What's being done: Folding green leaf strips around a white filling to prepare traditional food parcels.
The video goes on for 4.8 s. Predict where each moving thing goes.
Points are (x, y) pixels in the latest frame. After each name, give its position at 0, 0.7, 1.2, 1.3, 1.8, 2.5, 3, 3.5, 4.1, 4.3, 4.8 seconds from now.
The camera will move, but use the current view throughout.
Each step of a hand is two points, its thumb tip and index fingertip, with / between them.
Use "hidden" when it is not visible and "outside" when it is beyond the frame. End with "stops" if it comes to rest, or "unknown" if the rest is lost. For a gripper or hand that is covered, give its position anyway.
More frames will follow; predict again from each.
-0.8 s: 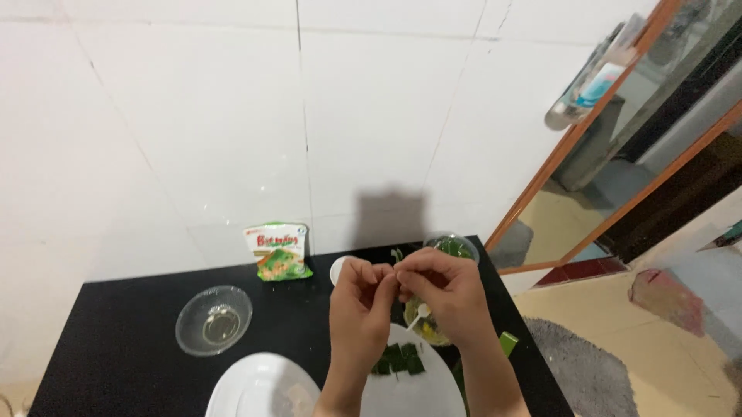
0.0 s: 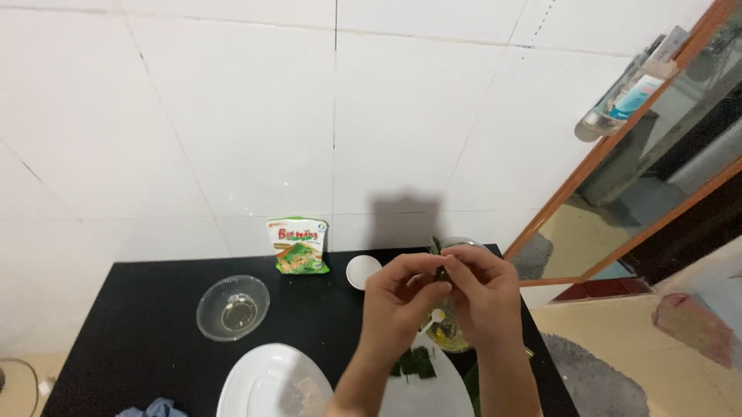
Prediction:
green leaf parcel tied with a thin strip: (439, 266) (460, 260) (464, 257) (462, 257) (441, 259) (418, 257) (439, 273) (462, 277) (457, 280) (455, 285) (450, 297)
left hand: (445, 283)/(441, 266) (445, 253)/(446, 252) (428, 250)/(431, 253) (425, 252)/(429, 255) (402, 259)/(411, 264) (384, 251)/(393, 243) (409, 260)/(407, 249) (450, 311)/(442, 270) (450, 306)/(436, 266) (445, 285)/(442, 265) (439, 299)/(427, 282)
right hand: (448, 260)/(441, 256) (475, 257)/(471, 254) (480, 256)/(474, 257) (477, 254)/(470, 256) (459, 254)/(452, 258) (440, 256)/(439, 255) (437, 308)/(459, 264) (462, 314)/(482, 283) (456, 316)/(476, 284) (454, 314)/(473, 286) (455, 304)/(472, 274)

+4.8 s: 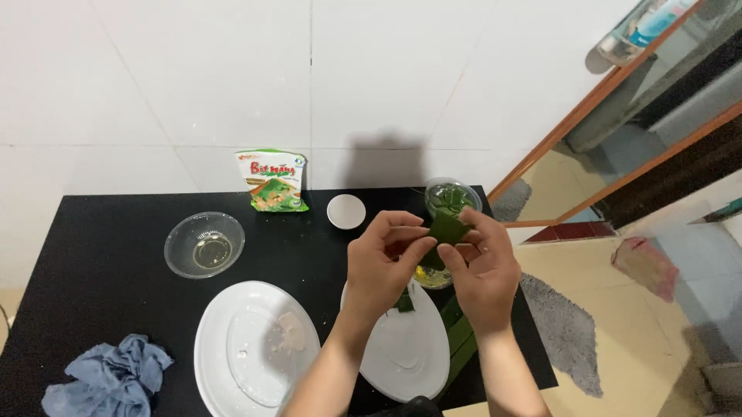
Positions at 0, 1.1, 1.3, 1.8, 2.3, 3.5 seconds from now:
green leaf parcel tied with a thin strip: (443, 237) (454, 262) (455, 264) (456, 265) (438, 257) (475, 268)
left hand: (432, 239)/(419, 221) (446, 265)/(448, 251) (445, 264)/(447, 251) (444, 260)/(447, 249) (436, 248)/(432, 230) (462, 262)/(468, 251)
right hand: (448, 245)/(468, 213) (460, 258)/(463, 256) (466, 258)/(466, 257) (482, 254)/(484, 252) (458, 262)/(468, 234) (465, 276)/(469, 257)

